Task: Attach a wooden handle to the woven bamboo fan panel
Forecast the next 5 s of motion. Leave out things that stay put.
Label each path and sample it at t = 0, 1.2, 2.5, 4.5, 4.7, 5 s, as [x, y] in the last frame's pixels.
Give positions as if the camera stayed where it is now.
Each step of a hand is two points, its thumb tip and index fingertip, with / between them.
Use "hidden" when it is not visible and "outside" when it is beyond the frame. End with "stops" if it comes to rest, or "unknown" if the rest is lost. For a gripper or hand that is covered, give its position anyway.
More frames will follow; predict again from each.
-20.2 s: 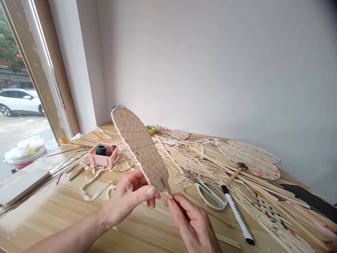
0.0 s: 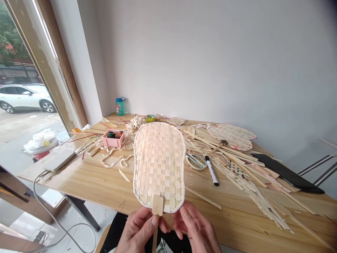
woven bamboo fan panel: [159, 166] [198, 171] [170, 175] [163, 199] stops
flat wooden fan handle: [157, 214] [156, 216] [157, 211] [149, 246] [150, 244] [150, 243]
left hand: [158, 214]/[169, 228] [161, 214]/[160, 235] [157, 209]/[163, 228] [152, 242]/outside [152, 241]/outside [152, 242]/outside
right hand: [178, 205]/[171, 217] [166, 199]/[174, 182] [170, 201]/[167, 207] unknown

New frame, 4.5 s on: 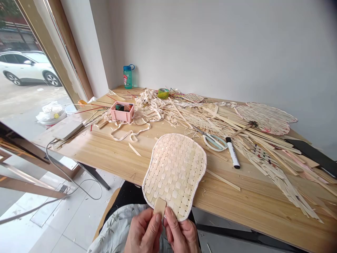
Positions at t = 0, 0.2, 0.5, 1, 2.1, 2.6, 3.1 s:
woven bamboo fan panel: [174, 175] [174, 174] [174, 173] [172, 171] [169, 180] [171, 165] [204, 84]
flat wooden fan handle: [158, 213] [159, 211] [159, 210] [162, 208] [159, 233] [162, 204] [170, 124]
left hand: [162, 211]/[163, 232] [163, 210]/[162, 229] [163, 210]/[162, 229] [165, 207]/[166, 228] [155, 213]/[152, 237] [166, 197]/[171, 200] [177, 123]/[176, 132]

